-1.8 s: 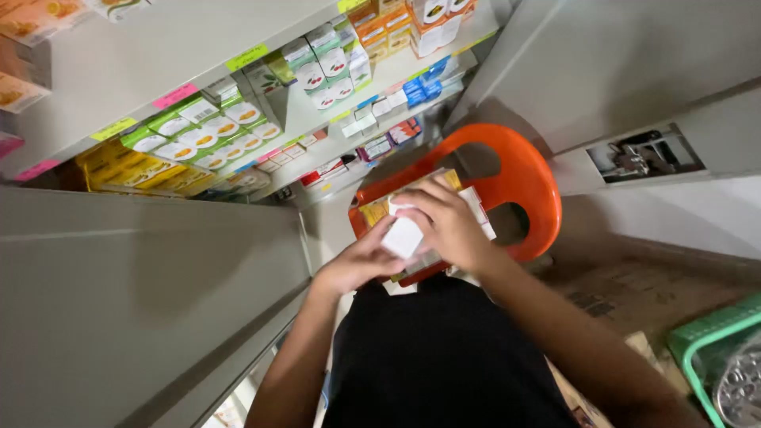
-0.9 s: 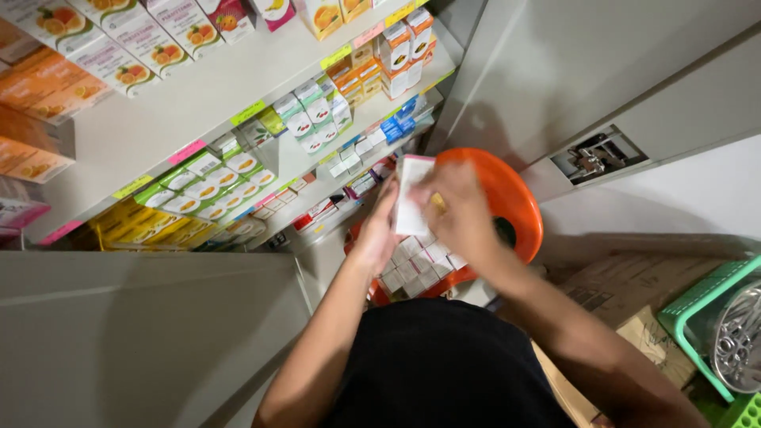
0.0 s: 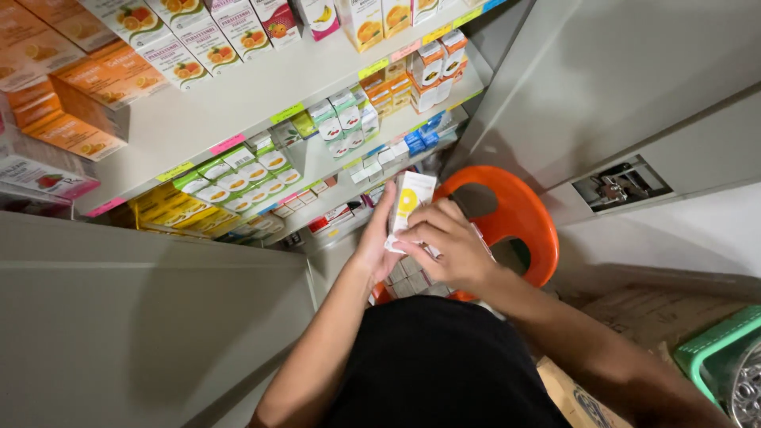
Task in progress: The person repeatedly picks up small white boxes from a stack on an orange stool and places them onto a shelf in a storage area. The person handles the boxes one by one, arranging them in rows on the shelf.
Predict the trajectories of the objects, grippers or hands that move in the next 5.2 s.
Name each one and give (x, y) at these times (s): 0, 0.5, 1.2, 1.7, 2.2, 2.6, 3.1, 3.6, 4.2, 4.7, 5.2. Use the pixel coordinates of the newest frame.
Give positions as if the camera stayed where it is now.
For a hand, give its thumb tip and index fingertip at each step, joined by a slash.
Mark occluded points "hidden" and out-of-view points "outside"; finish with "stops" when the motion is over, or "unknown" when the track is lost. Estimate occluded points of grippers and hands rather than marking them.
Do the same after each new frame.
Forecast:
small white medicine box with yellow logo: (410, 210) (417, 223) (416, 223) (401, 221) (397, 212) (381, 215) (379, 230) (358, 192) hidden outside outside
crumpled white tissue: (394, 244) (405, 242) (421, 239) (447, 249) (459, 254) (463, 263) (457, 253) stops
left hand: (392, 180)/(426, 191) (400, 195)/(428, 205) (396, 193)/(430, 198) (380, 203)/(407, 204) (373, 209)/(379, 212) (353, 214)/(374, 221) (342, 208)/(383, 224) (285, 163)/(376, 183) outside outside outside
right hand: (398, 244)/(402, 241) (417, 233)/(424, 236) (416, 242)/(415, 235) (409, 244)/(411, 241) (457, 252)/(462, 247) (465, 273)/(465, 264) (493, 241)/(491, 225) (454, 216)/(392, 211) unknown

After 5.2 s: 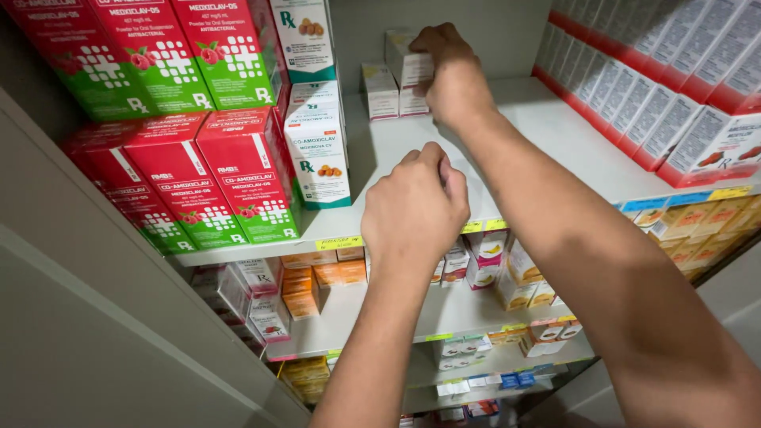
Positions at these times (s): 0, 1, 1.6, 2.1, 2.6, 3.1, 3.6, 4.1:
small white medicine box with yellow logo: (409, 57) (417, 67) (427, 71) hidden hidden hidden hidden hidden
left hand: (446, 169)/(438, 173) (451, 175)/(443, 177) (449, 164)/(442, 164) (554, 359)/(551, 366) outside outside outside outside
right hand: (435, 88)/(415, 52) (431, 95)/(416, 57) (590, 173)/(574, 119) outside outside outside outside outside

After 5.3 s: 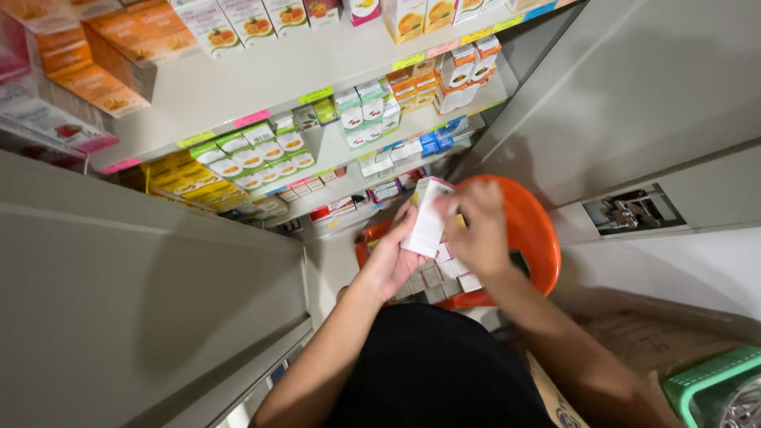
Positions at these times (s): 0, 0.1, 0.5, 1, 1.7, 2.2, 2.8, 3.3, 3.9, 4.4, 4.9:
small white medicine box with yellow logo: (427, 218) (423, 212) (414, 216) (412, 226) (418, 220) (420, 231) (426, 242) (418, 224) (412, 233) (392, 233) (397, 178)
crumpled white tissue: (415, 247) (408, 241) (407, 248) (405, 256) (405, 253) (405, 251) (409, 254) (413, 256) (444, 233) (458, 269) hidden
left hand: (413, 210)/(421, 197) (406, 203)/(411, 195) (399, 203)/(424, 203) (395, 210)/(418, 217) (410, 192)/(436, 206) (402, 201)/(436, 221) (420, 208)/(443, 229) (401, 204)/(429, 222) (395, 208)/(407, 223) (376, 217)/(399, 229) (354, 165)/(387, 147)
right hand: (440, 205)/(440, 207) (420, 242)/(413, 240) (442, 223)/(444, 223) (411, 254)/(411, 254) (426, 237)/(423, 235) (414, 249)/(408, 249) (445, 222)/(444, 220) (421, 258)/(418, 255) (447, 231)/(450, 230) (462, 267)/(466, 262) (424, 243)/(436, 181)

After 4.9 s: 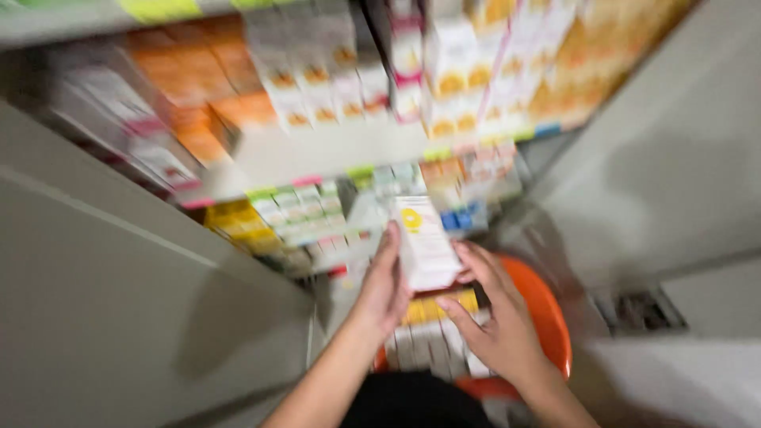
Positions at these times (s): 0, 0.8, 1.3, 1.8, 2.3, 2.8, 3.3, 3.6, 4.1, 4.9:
small white medicine box with yellow logo: (426, 243) outside outside outside outside hidden hidden hidden hidden hidden
small white medicine box with yellow logo: hidden hidden hidden hidden hidden hidden hidden (443, 370) (441, 382) (459, 325)
crumpled white tissue: hidden hidden hidden hidden hidden hidden (481, 343) (479, 350) (486, 376) (473, 333)
left hand: (392, 226)/(420, 217) outside outside outside outside (448, 240)/(473, 229) (439, 384)/(430, 381) (457, 372)/(440, 374) (443, 390)/(437, 394) (444, 320)/(461, 325)
right hand: (443, 302)/(458, 249) outside outside outside outside (510, 278)/(493, 253) (481, 355)/(484, 332) (483, 350)/(479, 342) (493, 365)/(497, 365) (475, 339)/(477, 338)

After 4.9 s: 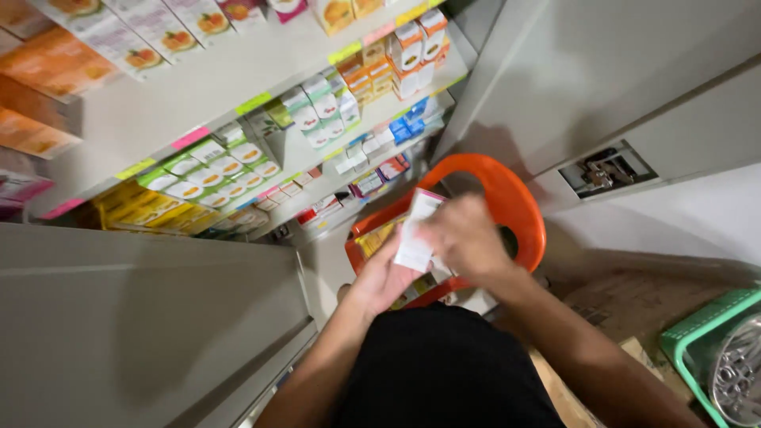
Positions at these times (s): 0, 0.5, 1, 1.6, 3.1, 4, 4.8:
small white medicine box with yellow logo: (419, 229) (392, 223) (369, 213) (346, 211) (369, 230) (347, 233) (319, 234)
crumpled white tissue: (436, 233) (403, 195) (361, 245) (343, 196) (390, 196) (417, 227) hidden
left hand: (401, 229)/(421, 228) (380, 211)/(409, 219) (348, 201)/(376, 202) (328, 186)/(358, 194) (348, 207)/(385, 220) (328, 216)/(355, 217) (298, 223)/(327, 215)
right hand: (426, 240)/(433, 238) (402, 207)/(404, 202) (364, 240)/(364, 240) (346, 199)/(352, 194) (390, 203)/(397, 200) (417, 230)/(423, 223) (456, 221)/(461, 208)

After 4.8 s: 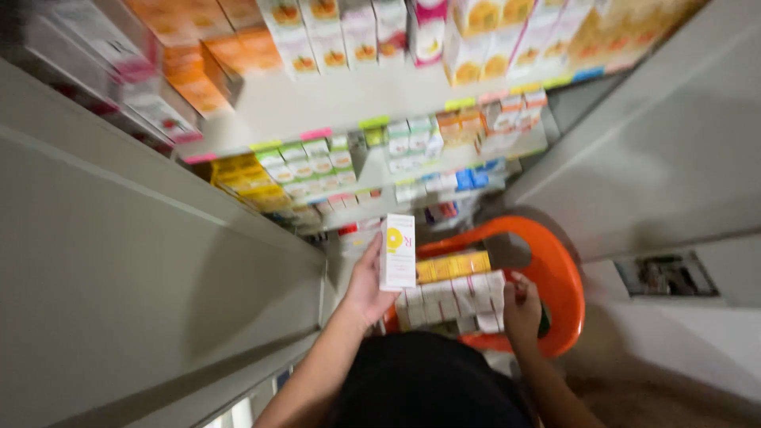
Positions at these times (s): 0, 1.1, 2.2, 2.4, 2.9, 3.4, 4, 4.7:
small white medicine box with yellow logo: (398, 252) outside outside outside outside hidden hidden hidden
crumpled white tissue: hidden hidden hidden hidden hidden (494, 328) (507, 308) (507, 303)
left hand: (382, 236)/(406, 238) outside outside outside (373, 18)/outside (433, 321)/(431, 307) (480, 327)/(463, 332) (456, 323)/(457, 327)
right hand: (509, 285)/(516, 274) outside outside outside (495, 163)/(481, 152) (506, 342)/(505, 326) (509, 316)/(512, 306) (515, 303)/(510, 297)

